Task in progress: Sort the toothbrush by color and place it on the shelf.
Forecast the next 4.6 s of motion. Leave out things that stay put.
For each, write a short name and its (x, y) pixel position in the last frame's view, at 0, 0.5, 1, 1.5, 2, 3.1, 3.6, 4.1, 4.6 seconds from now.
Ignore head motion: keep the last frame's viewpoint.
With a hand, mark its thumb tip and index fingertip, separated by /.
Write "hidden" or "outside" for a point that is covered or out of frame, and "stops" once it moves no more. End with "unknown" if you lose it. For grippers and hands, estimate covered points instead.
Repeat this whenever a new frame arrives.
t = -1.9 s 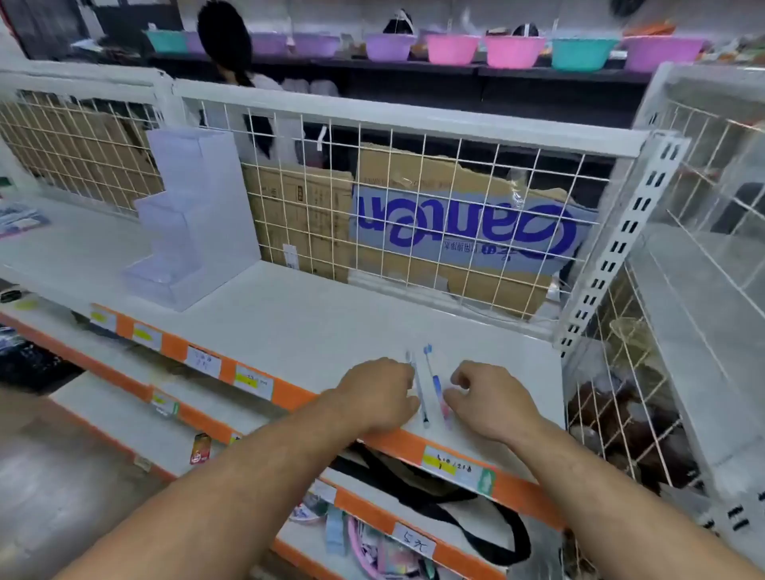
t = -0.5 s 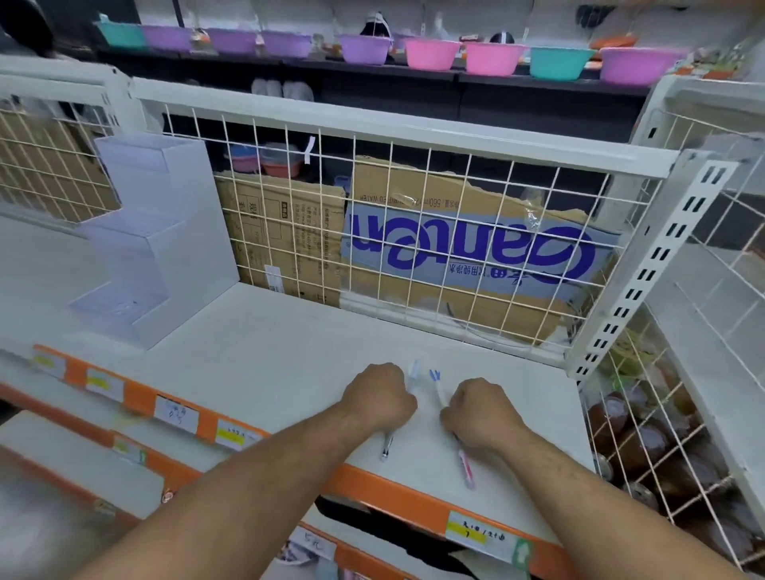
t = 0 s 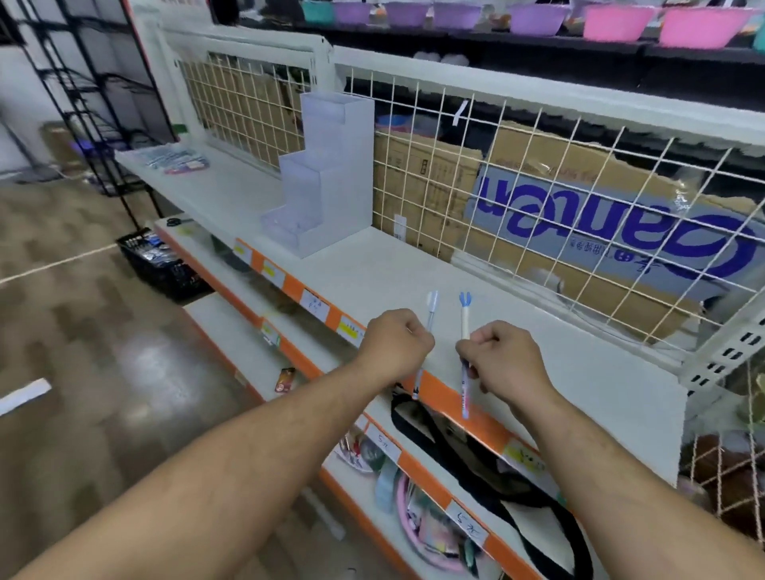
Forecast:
pale blue pen with round top: (424, 344) (283, 327) (145, 286) (110, 231) (102, 202) (127, 147) (170, 137) (187, 153) (200, 173)
white, blue and pink pen: (465, 355) (316, 330) (183, 284) (143, 224) (130, 194) (140, 138) (167, 132) (176, 144) (190, 156)
left hand: (422, 334)/(419, 341) (286, 326)/(278, 326) (152, 283)/(142, 283) (113, 230)/(106, 232) (106, 201)/(100, 201) (131, 147)/(128, 146) (172, 136)/(170, 136) (187, 151)/(189, 151) (199, 170)/(201, 173)
right hand: (464, 348)/(467, 350) (314, 325)/(322, 328) (187, 281)/(191, 282) (144, 224)/(151, 223) (136, 198)/(139, 195) (149, 145)/(151, 144) (182, 140)/(183, 139) (193, 154)/(194, 154) (207, 167)/(207, 166)

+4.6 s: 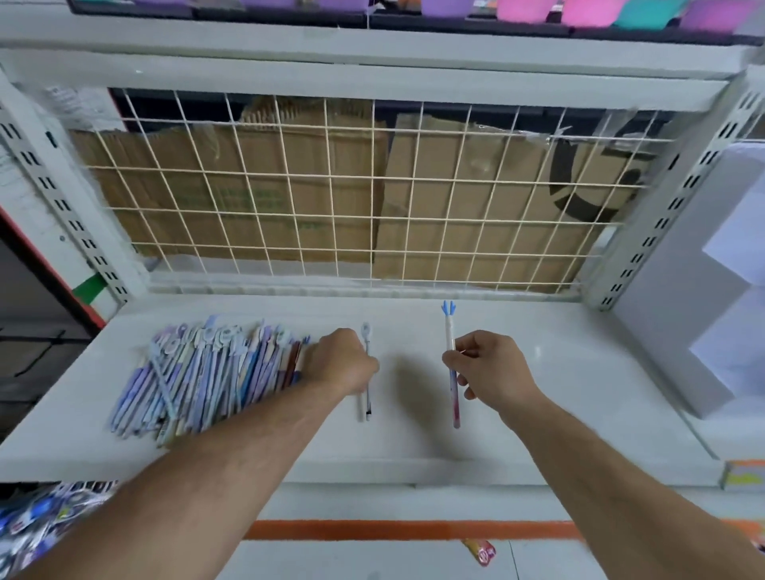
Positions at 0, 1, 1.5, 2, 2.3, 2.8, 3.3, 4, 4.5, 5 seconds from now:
white, blue and pink pen: (453, 364) (514, 378) (530, 374) (536, 377) (546, 377) stops
white, blue and pink pen: hidden (296, 379) (296, 379) (296, 379) (296, 379) (296, 379) (307, 370) (321, 359) (319, 357) (364, 350)
red pen: hidden (314, 378) (314, 378) (314, 378) (314, 378) (314, 378) (315, 369) (317, 356) (318, 355) (364, 348)
left hand: (367, 369)/(360, 369) (449, 348)/(438, 341) (470, 350)/(458, 344) (468, 351)/(457, 347) (473, 354)/(461, 348) (458, 356)/(447, 350) (328, 363)/(319, 355) (304, 385)/(304, 381) (316, 382)/(308, 379) (379, 336)/(370, 356)
right hand: (449, 358)/(451, 357) (508, 372)/(506, 375) (532, 371)/(531, 372) (538, 373)/(535, 371) (547, 372)/(546, 372) (497, 362)/(500, 349) (378, 362)/(382, 350) (355, 368)/(360, 365) (373, 376)/(375, 376) (375, 364)/(383, 371)

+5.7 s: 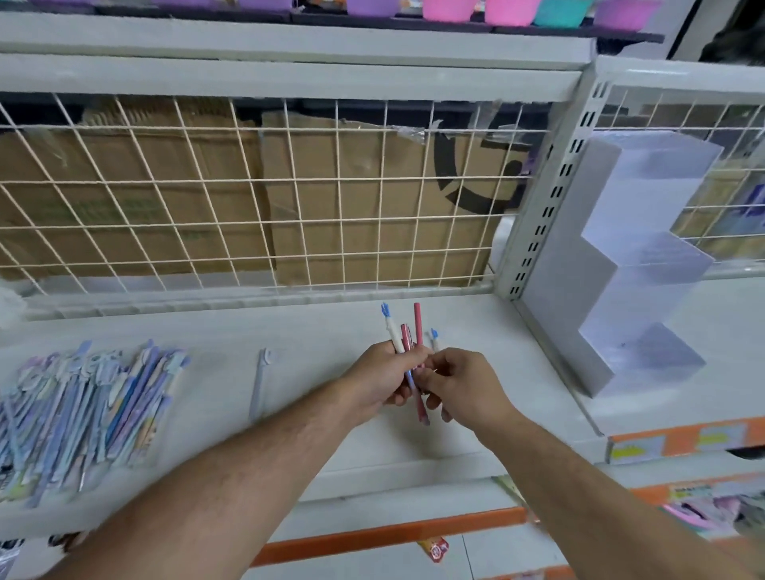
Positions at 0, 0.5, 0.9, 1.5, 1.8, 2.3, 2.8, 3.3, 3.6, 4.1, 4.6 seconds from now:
white, blue and pink pen: (402, 356) (460, 356) (480, 351) (470, 353) (455, 357) (436, 373) (432, 361) (418, 358) stops
red pen: (420, 347) (520, 351) (533, 337) (533, 354) stops
red pen: (412, 365) (465, 366) (485, 364) (507, 347) (519, 337) (523, 363) stops
left hand: (426, 349)/(430, 365) (475, 353)/(469, 361) (495, 350)/(491, 361) (475, 344)/(472, 357) (450, 359)/(450, 361) (426, 365)/(412, 365) (420, 363)/(415, 367) (381, 368)/(377, 360) (311, 374)/(305, 366) (151, 411)/(153, 391) (153, 411)/(178, 383)
right hand: (419, 372)/(422, 381) (530, 371)/(529, 377) (529, 358)/(531, 362) (516, 362)/(518, 359) (513, 360)/(514, 362) (459, 374)/(463, 377) (439, 368)/(448, 384) (413, 366)/(416, 356) (333, 373)/(341, 353) (219, 398)/(232, 380) (232, 404)/(240, 397)

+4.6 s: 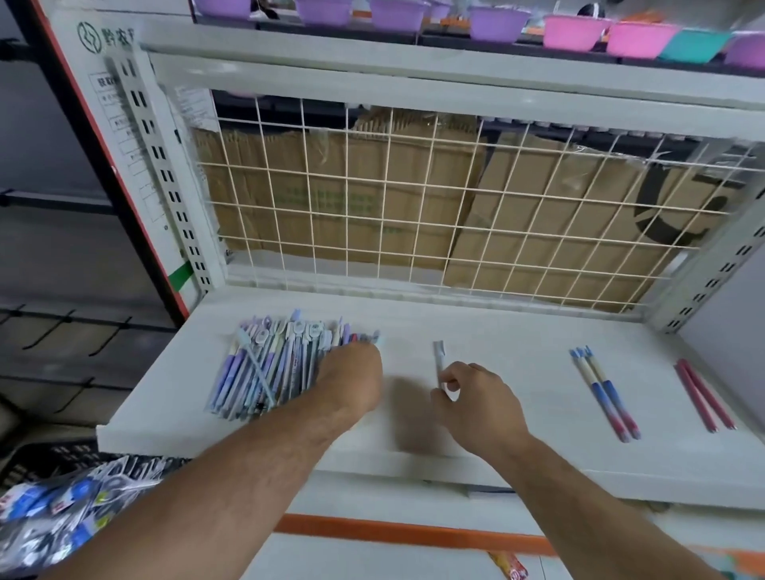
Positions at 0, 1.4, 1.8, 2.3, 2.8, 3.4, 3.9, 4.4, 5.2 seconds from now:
white and lilac pen with blue top: hidden (563, 374) (600, 377) stops
white and orange pen with blue top: hidden (535, 371) (564, 382) (560, 377) (588, 370) (595, 383) stops
purple pen with round top: hidden (515, 364) (541, 373) (536, 371) (539, 378) (546, 377) (501, 378) (442, 377) (435, 380)
mint green pen: hidden (511, 377) (538, 385) (535, 383) (533, 387) (528, 387) (470, 380) (407, 377) (427, 377)
left hand: (353, 379)/(365, 359) (533, 372)/(532, 372) (561, 381)/(559, 384) (558, 376)/(550, 380) (555, 378)/(550, 384) (552, 371)/(568, 381) (480, 356)/(497, 377) (411, 370)/(407, 376) (384, 359)/(372, 347)
right hand: (438, 385)/(440, 381) (550, 388)/(553, 385) (597, 397)/(602, 407) (585, 389)/(589, 393) (583, 396)/(588, 395) (567, 380)/(574, 391) (510, 391)/(508, 389) (446, 390)/(449, 401) (448, 375)/(443, 376)

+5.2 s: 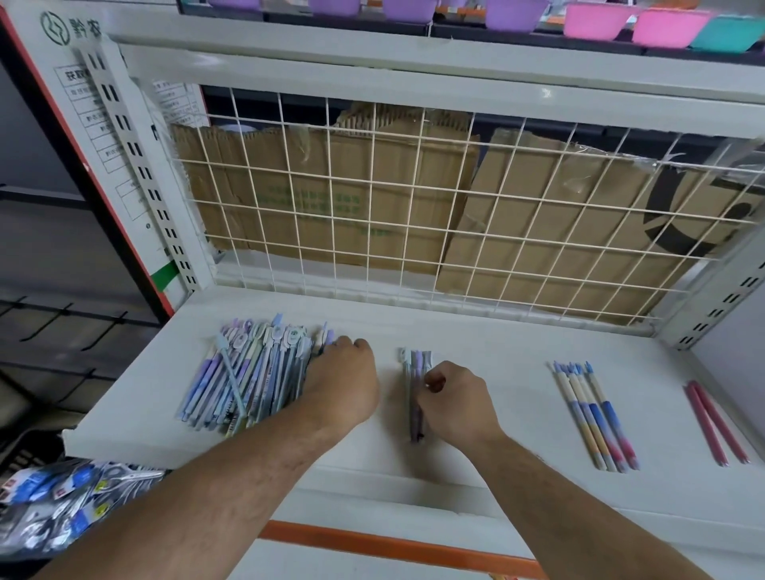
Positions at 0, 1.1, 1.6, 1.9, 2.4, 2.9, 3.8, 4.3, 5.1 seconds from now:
red pen: hidden hidden (401, 369) (456, 375) (571, 397) (689, 414) (715, 420) stops
white and yellow pen with blue top: hidden hidden (396, 381) (450, 386) (557, 404) (650, 421) (670, 422) (594, 410) (569, 390)
purple pen with round top: hidden hidden (392, 345) (444, 358) (546, 388) (634, 403) (651, 415) (571, 391) (535, 412)
left hand: (365, 370)/(354, 356) (339, 377)/(343, 367) (391, 364)/(390, 363) (451, 371)/(451, 373) (540, 392)/(550, 393) (618, 401)/(630, 408) (638, 396)/(643, 401) (573, 388)/(570, 391) (531, 395)/(527, 401)
right hand: (430, 390)/(424, 391) (438, 393)/(432, 396) (436, 386)/(437, 396) (451, 395)/(459, 392) (567, 414)/(569, 415) (703, 439)/(691, 436) (672, 411)/(679, 424) (575, 413)/(579, 415) (572, 409)/(581, 418)

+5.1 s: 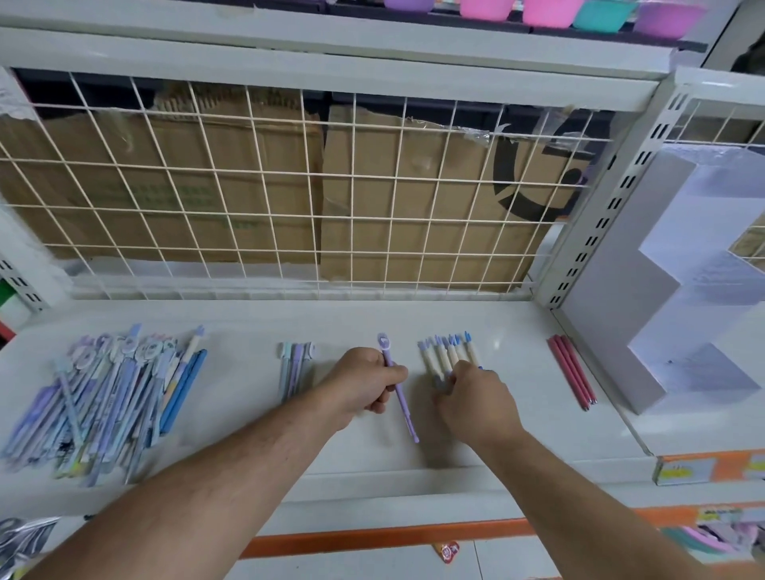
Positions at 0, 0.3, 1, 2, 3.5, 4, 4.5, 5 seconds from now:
white and yellow pen with blue top: (429, 362) (437, 361) (434, 377) (434, 377) (434, 377) hidden hidden hidden
purple pen with round top: (399, 389) (402, 393) (319, 387) (299, 379) stops
white pen with lilac top: (182, 365) (182, 365) (182, 365) (193, 341) (324, 345) (415, 348) (444, 368) (440, 355)
bright blue pens: (183, 391) (183, 391) (183, 391) hidden (334, 372) (414, 388) (417, 384) (430, 375)
left hand: (401, 372)/(396, 379) (402, 376)/(399, 383) (321, 365)/(313, 362) (189, 376)/(185, 366) (338, 359)/(347, 362) (415, 372)/(420, 383) (420, 371)/(421, 376) (430, 360)/(433, 366)
right hand: (442, 379)/(453, 386) (453, 380)/(456, 382) (385, 376)/(390, 383) (301, 374)/(305, 386) (319, 385)/(335, 374) (416, 381)/(418, 381) (468, 384)/(475, 396) (434, 382)/(443, 381)

